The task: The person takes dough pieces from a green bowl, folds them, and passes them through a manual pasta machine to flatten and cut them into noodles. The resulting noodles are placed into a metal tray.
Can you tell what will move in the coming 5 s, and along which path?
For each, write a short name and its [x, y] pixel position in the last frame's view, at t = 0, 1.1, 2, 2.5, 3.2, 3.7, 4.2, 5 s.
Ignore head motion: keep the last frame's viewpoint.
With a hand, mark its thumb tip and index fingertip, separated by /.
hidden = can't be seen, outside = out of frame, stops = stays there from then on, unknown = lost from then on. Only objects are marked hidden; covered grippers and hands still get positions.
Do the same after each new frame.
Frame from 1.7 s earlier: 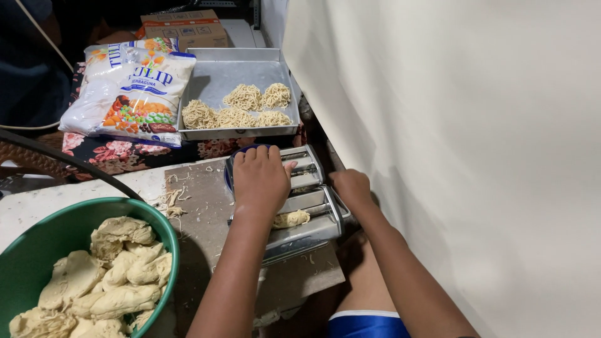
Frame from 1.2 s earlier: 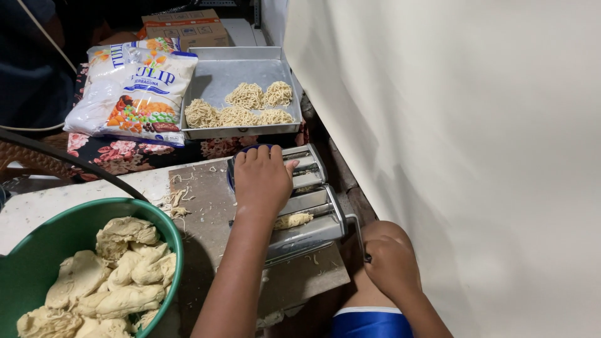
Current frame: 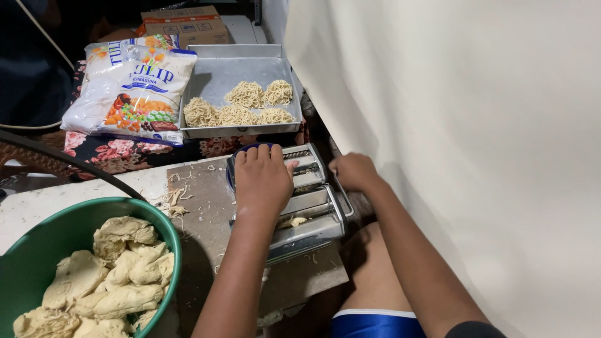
pale dough piece: [295, 222] [295, 222] [303, 255] [308, 275] [284, 208] [270, 188] [255, 175] [256, 174]
metal pasta machine crank with black grip: [340, 188] [349, 170] [358, 224] stops
left hand: [294, 162]/[274, 158] [258, 271]/[264, 271] [283, 263]/[271, 260] [309, 287]/[298, 272] [267, 198]/[281, 207] [242, 175]/[279, 172] [249, 163]/[261, 169] [246, 186]/[262, 163]
right hand: [336, 177]/[341, 179] [346, 142]/[352, 145] [300, 250]/[328, 270] [319, 278]/[328, 263] [297, 190]/[303, 170] [272, 175]/[285, 154] [273, 198]/[289, 180] [252, 151]/[265, 152]

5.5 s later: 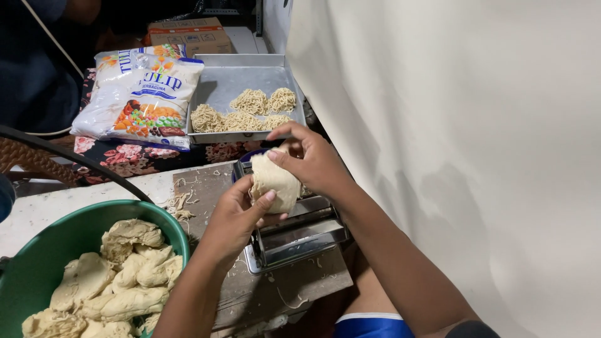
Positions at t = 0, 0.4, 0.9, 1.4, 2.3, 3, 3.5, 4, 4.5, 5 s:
pale dough piece: [275, 182] [267, 179] [272, 179] [278, 184] [289, 204] [276, 167] [278, 186] [276, 190] [289, 186] [289, 196]
left hand: [274, 193]/[275, 177] [268, 183]/[239, 166] [245, 163]/[267, 184] [245, 164]/[261, 190] [268, 164]/[279, 191] [262, 158]/[273, 184] [256, 171]/[262, 199] [258, 178]/[266, 202] [270, 187]/[274, 192] [272, 197]/[279, 198]
right hand: [272, 154]/[270, 137] [271, 180]/[265, 172] [289, 162]/[274, 172] [304, 164]/[286, 177] [268, 152]/[270, 161] [290, 157]/[284, 175] [293, 161]/[290, 179] [296, 155]/[291, 167] [315, 148]/[297, 168] [292, 160]/[303, 193]

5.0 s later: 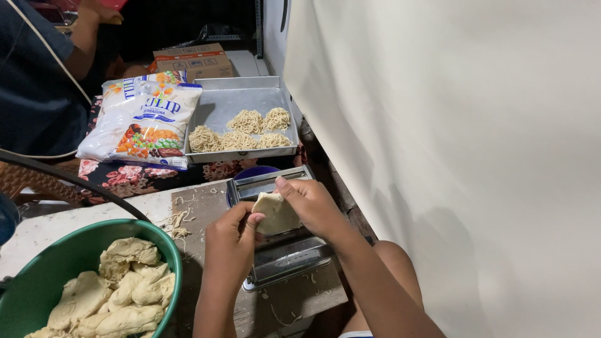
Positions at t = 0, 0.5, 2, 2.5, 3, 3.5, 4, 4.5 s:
pale dough piece: [275, 213] [265, 203] [250, 207] [252, 198] [256, 203] [265, 201] [264, 206] [266, 211]
left hand: [260, 215]/[266, 216] [232, 197]/[241, 194] [222, 177]/[240, 177] [225, 193]/[246, 189] [224, 198]/[244, 219] [247, 194]/[267, 218] [243, 201]/[253, 223] [239, 200]/[252, 230]
right hand: [277, 179]/[289, 210] [253, 197]/[254, 194] [266, 214]/[272, 246] [256, 220]/[258, 241] [266, 192]/[263, 212] [276, 200]/[269, 201] [279, 190]/[276, 208] [285, 187]/[284, 206]

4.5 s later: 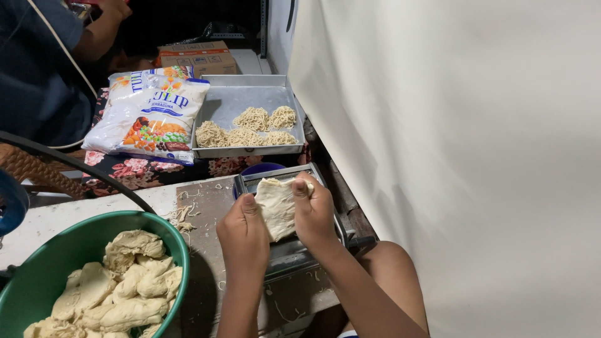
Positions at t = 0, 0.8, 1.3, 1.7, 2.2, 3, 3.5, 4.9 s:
pale dough piece: [277, 207] [282, 210] [282, 197] [276, 203] [266, 188] [278, 205] [282, 205] [292, 195]
left hand: [251, 194]/[262, 225] [255, 182]/[263, 212] [257, 193]/[277, 204] [246, 184]/[267, 192] [251, 192]/[260, 196] [236, 183]/[256, 209] [246, 188]/[273, 208] [275, 203]/[276, 189]
right hand: [297, 183]/[294, 202] [276, 191]/[275, 209] [297, 173]/[286, 184] [287, 169]/[284, 187] [292, 175]/[289, 168] [300, 182]/[287, 190] [305, 170]/[292, 179] [314, 200]/[305, 183]

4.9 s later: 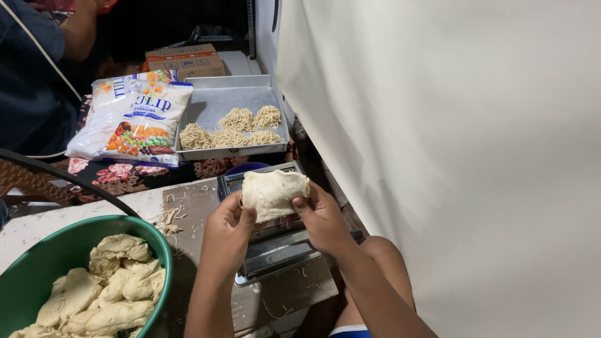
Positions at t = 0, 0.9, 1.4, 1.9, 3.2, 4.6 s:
pale dough piece: [274, 193] [281, 215] [284, 223] [283, 219] [294, 211] [291, 212]
metal pasta machine crank with black grip: [356, 236] [356, 236] hidden hidden [341, 230] [365, 246]
left hand: [254, 202]/[259, 189] [252, 232]/[261, 213] [259, 242]/[261, 230] [275, 239]/[262, 213] [307, 208]/[289, 183] [297, 197]/[287, 177]
right hand: [295, 198]/[288, 181] [296, 205]/[297, 203] [309, 227]/[297, 209] [297, 227]/[287, 197] [343, 230]/[336, 225] [391, 237]/[402, 273]

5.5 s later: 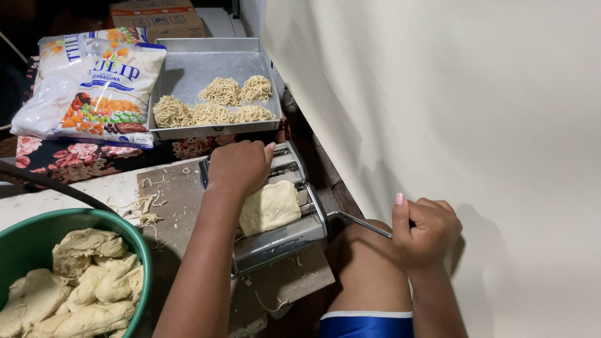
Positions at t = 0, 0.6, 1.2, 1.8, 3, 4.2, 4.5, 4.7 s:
metal pasta machine crank with black grip: [372, 226] [346, 178] [328, 205] [333, 214] [368, 211] [333, 214] [337, 227] [344, 242]
right hand: [406, 197]/[410, 240] [356, 120]/[361, 150] [317, 174]/[327, 193] [332, 208]/[338, 221] [406, 174]/[407, 210] [327, 203]/[336, 212] [343, 232]/[351, 246] [352, 242]/[365, 265]

